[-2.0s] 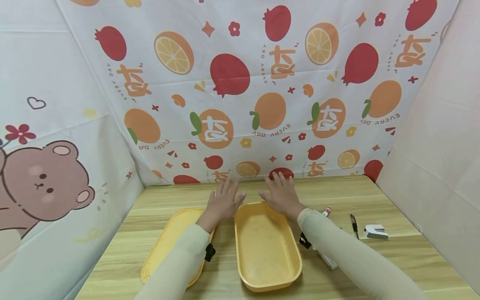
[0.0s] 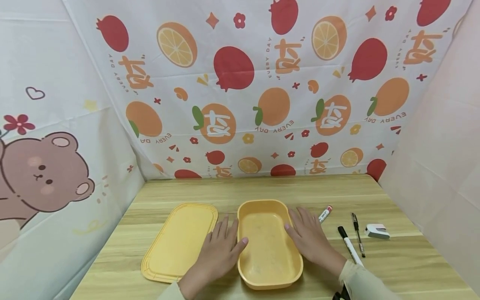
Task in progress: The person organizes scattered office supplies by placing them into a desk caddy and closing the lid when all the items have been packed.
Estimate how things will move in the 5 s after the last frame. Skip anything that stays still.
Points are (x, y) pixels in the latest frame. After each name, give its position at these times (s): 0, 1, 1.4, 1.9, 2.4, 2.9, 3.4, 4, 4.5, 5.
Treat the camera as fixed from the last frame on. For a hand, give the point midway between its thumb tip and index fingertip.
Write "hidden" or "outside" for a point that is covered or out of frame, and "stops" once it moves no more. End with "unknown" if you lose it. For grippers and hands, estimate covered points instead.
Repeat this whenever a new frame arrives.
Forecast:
white marker with black cap: (350, 247) (350, 247) (350, 247) (350, 247) (350, 247) (350, 247) (350, 247) (350, 247) (350, 247) (335, 236)
thin black gel pen: (359, 234) (359, 234) (359, 234) (359, 234) (359, 234) (359, 234) (359, 234) (359, 234) (343, 217) (342, 218)
right hand: (275, 217) (280, 226) unknown

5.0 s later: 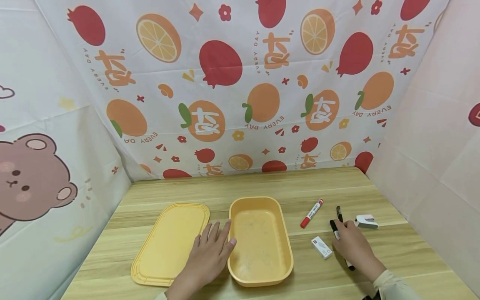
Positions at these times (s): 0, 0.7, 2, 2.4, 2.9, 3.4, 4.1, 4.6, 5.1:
white marker with black cap: (340, 240) (343, 243) (325, 233) (308, 229) (286, 226) (265, 232) (248, 246) (244, 245) (235, 247)
thin black gel pen: (341, 216) (340, 229) stops
right hand: (325, 231) (325, 233) (309, 218) (292, 211) (271, 209) (251, 216) (233, 234) (229, 233) (226, 234)

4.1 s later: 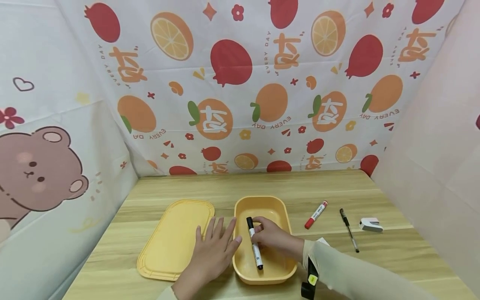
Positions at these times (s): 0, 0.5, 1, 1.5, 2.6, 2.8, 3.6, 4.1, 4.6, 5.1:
white marker with black cap: (255, 243) (250, 243) (241, 245) stops
right hand: (239, 231) (235, 231) (232, 232) (231, 228) (254, 207) (261, 206) (282, 200) (295, 197) (302, 198) (307, 212)

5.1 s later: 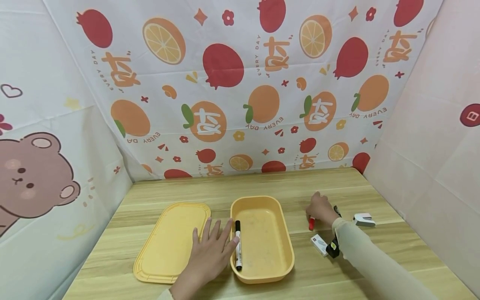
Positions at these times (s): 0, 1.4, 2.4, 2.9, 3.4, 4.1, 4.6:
white marker with red cap: (312, 217) (304, 207) (276, 213) (263, 225) (256, 237) (244, 243) (244, 243)
right hand: (301, 210) (289, 201) (259, 204) (247, 215) (240, 230) (238, 230) (234, 228)

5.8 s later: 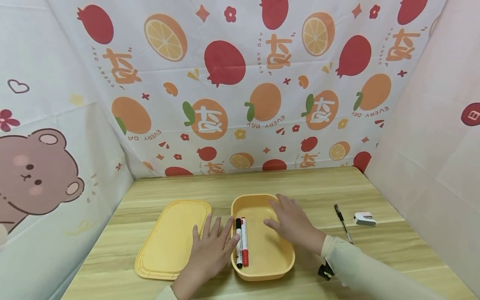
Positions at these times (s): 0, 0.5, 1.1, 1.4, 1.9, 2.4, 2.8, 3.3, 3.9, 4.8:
thin black gel pen: (343, 224) (343, 224) hidden hidden hidden (344, 224) (340, 224) (332, 224) (318, 216) (283, 216)
right hand: (254, 211) (276, 207) (304, 207) (317, 209) (324, 213) (329, 222) (326, 218) (319, 217) (303, 211) (268, 210)

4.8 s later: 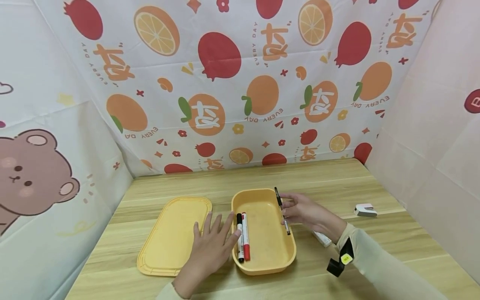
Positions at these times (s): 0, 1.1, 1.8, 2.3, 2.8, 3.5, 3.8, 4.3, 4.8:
thin black gel pen: (282, 211) (257, 234) (251, 237) stops
right hand: (268, 205) (244, 229) (240, 226) (239, 221) (244, 209) (275, 204) (293, 200) (315, 202) (336, 211)

